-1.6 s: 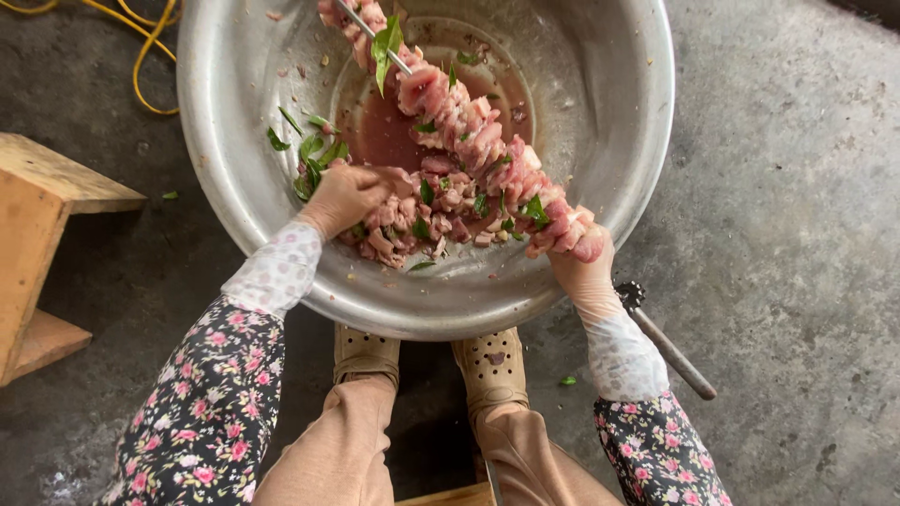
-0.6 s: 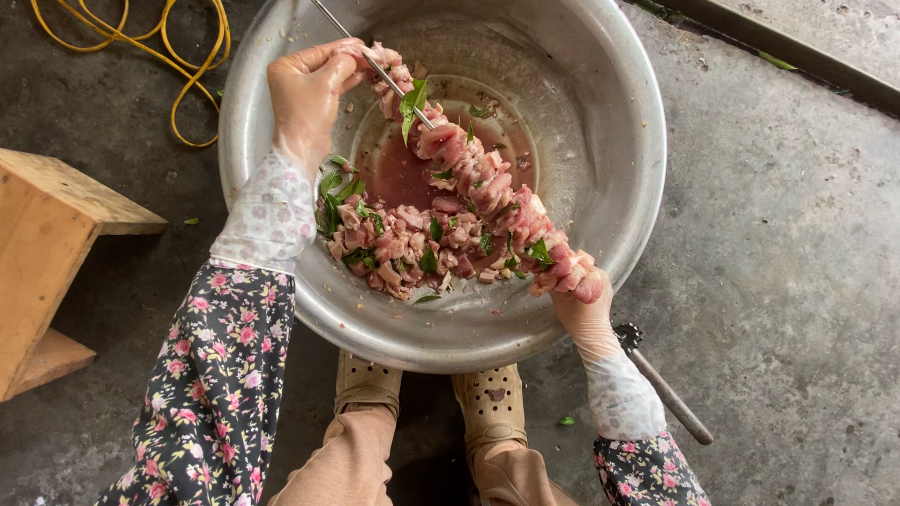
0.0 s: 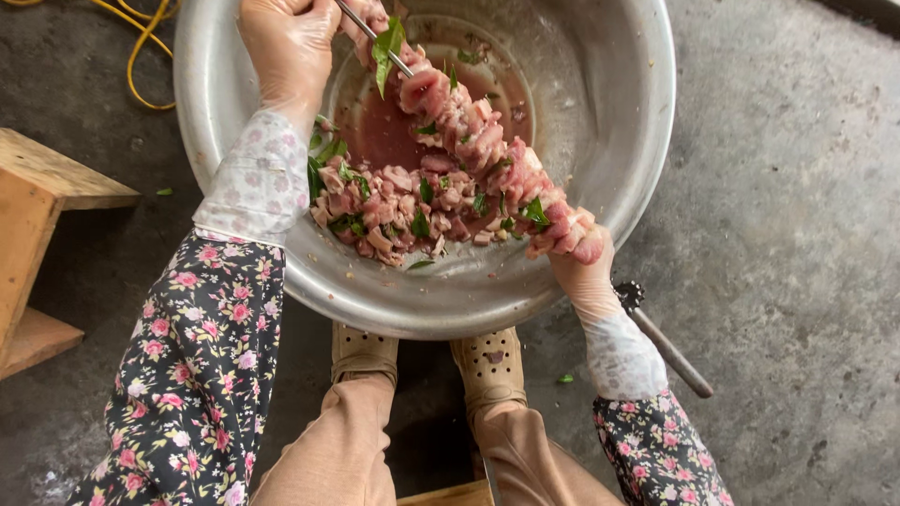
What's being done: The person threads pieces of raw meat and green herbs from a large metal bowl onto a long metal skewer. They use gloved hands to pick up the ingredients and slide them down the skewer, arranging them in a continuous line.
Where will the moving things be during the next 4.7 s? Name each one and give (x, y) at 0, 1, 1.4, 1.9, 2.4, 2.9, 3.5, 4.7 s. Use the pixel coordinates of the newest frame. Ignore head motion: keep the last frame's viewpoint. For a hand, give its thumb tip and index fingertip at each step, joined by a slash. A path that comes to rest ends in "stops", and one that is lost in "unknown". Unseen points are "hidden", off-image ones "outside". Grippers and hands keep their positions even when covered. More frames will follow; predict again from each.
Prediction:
green herb leaf: hidden (321, 6) (368, 7) (373, 22) (380, 32) hidden hidden hidden
raw meat piece: hidden hidden hidden hidden (325, 46) (414, 67) hidden hidden
left hand: outside/(337, 7) (313, 20)/(313, 10) (353, 17)/(352, 10) (453, 229)/(446, 231) (330, 45)/(336, 37) (396, 81)/(411, 46) (393, 209)/(388, 211) outside

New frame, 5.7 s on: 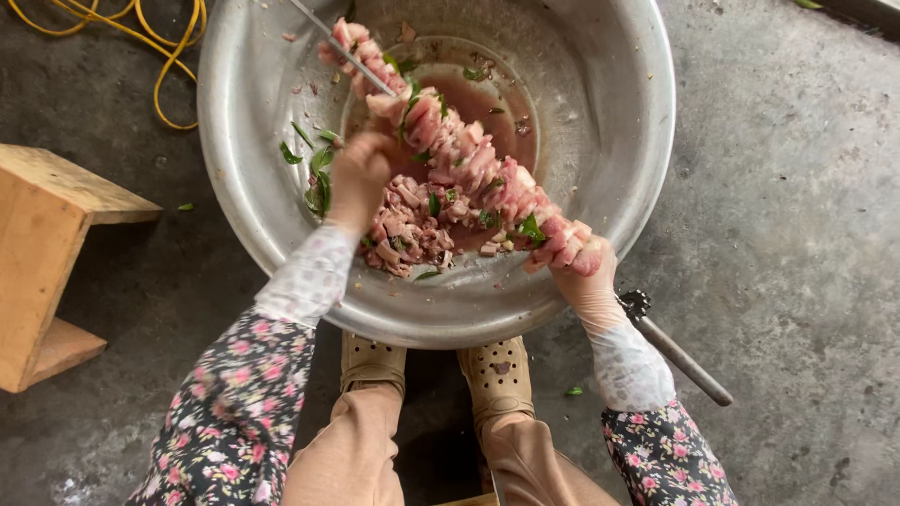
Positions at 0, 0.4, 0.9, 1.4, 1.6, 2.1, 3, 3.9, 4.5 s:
raw meat piece with herb leaf: hidden hidden (358, 166) (333, 98) (323, 82) (315, 32) (337, 47) hidden hidden
left hand: (390, 150)/(402, 148) (417, 220)/(414, 217) (376, 172)/(377, 164) (325, 92)/(336, 86) (312, 73)/(324, 58) (321, 38)/(318, 10) (328, 43)/(351, 53) (370, 203)/(375, 193) (362, 137)/(367, 130)

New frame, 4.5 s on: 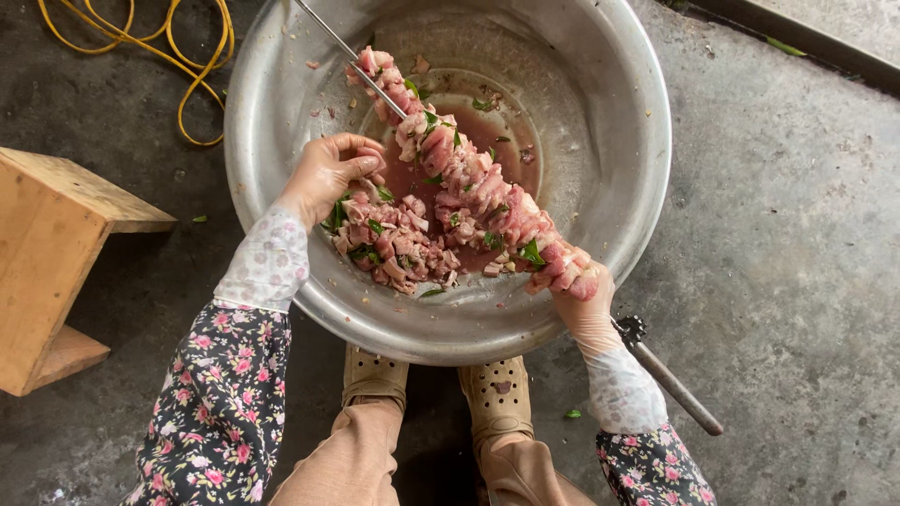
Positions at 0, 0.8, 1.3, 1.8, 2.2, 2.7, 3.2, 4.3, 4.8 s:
raw meat piece: (374, 162) (347, 66) (410, 128) hidden hidden hidden hidden hidden hidden
raw meat piece: hidden hidden hidden (359, 174) (357, 82) (366, 68) hidden hidden hidden
green herb leaf: hidden hidden hidden hidden hidden hidden hidden (353, 50) (362, 66)
left hand: (375, 161)/(380, 154) (351, 63)/(354, 46) (372, 152)/(383, 140) (354, 169)/(360, 173) (351, 76)/(353, 62) (372, 74)/(380, 62) (367, 174)/(356, 167) (333, 61)/(337, 54) (344, 65)/(359, 50)

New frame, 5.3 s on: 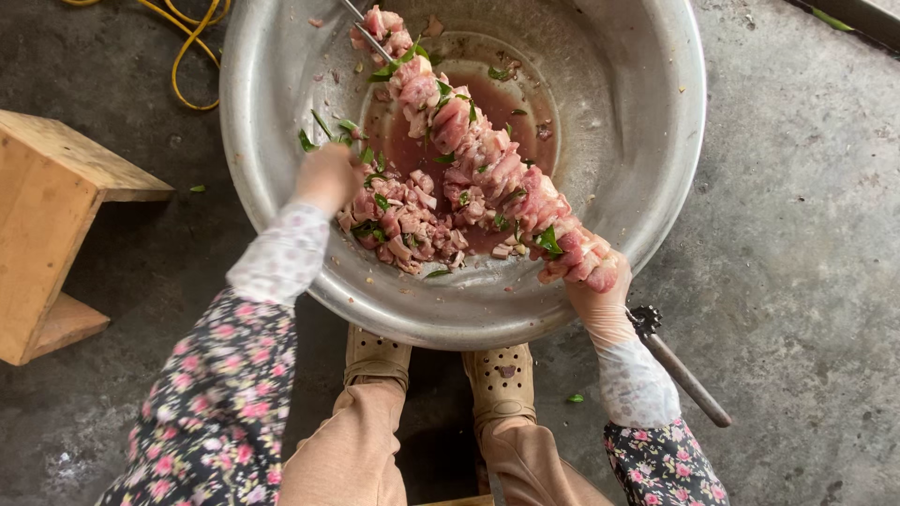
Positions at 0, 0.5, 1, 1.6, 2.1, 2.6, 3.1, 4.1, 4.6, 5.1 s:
raw meat piece: hidden hidden hidden hidden (385, 124) (365, 36) (383, 10) hidden hidden hidden
raw meat piece: hidden hidden hidden hidden hidden hidden hidden (392, 127) outside (394, 54)
left hand: (358, 167)/(354, 168) (366, 167)/(365, 162) (364, 19)/(377, 4) (388, 205)/(391, 214) (370, 124)/(377, 123) (356, 25)/(358, 18) (381, 29)/(396, 8) (391, 133)/(408, 123) (362, 4)/outside (391, 132)/(399, 137)

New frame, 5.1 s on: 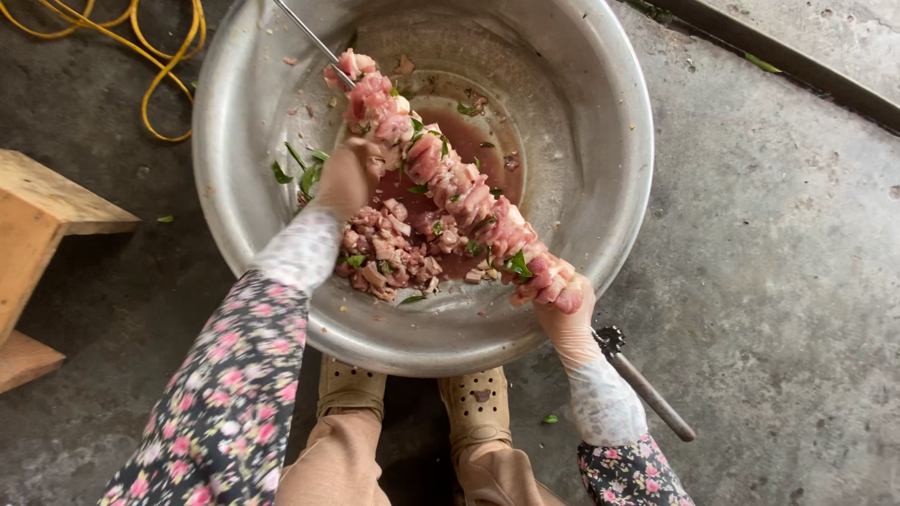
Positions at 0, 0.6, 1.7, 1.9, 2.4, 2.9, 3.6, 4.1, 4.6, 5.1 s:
raw meat strip: hidden hidden hidden hidden hidden hidden hidden (293, 70) (318, 59) (332, 57)
left hand: (366, 167)/(374, 171) (308, 96)/(315, 85) (317, 44)/(339, 69) unknown
right hand: (527, 279)/(541, 270) (530, 271)/(538, 253) (524, 272)/(537, 248) (524, 270)/(536, 244) (529, 269)/(534, 257) (531, 272)/(544, 263) (532, 272)/(541, 257) stops

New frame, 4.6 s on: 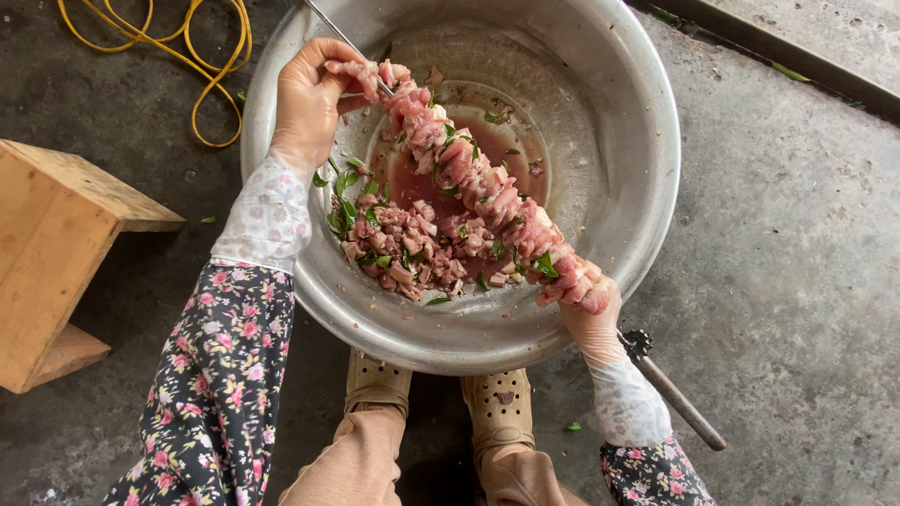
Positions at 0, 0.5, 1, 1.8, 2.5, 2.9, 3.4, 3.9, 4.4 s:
long metal skewer with meat: (494, 194) (493, 195) (492, 199) (495, 196) (494, 196) (489, 201) (490, 197) (489, 199) (514, 170)
raw meat strip: (354, 73) (368, 71) (362, 82) (364, 84) (376, 77) hidden hidden hidden hidden
left hand: (352, 62)/(356, 60) (365, 60)/(373, 59) (356, 52)/(368, 50) (365, 92)/(369, 77) (376, 88)/(385, 61) (358, 81)/(392, 73) (422, 111)/(444, 111) (457, 147)/(472, 172) (461, 185)/(461, 180)
right hand: (554, 277)/(569, 265) (556, 279)/(565, 262) (556, 278)/(564, 260) (555, 280)/(565, 264) (559, 280)/(568, 275) (549, 279)/(557, 278) (550, 281)/(562, 277) (545, 283)/(560, 279) (604, 240)/(598, 244)

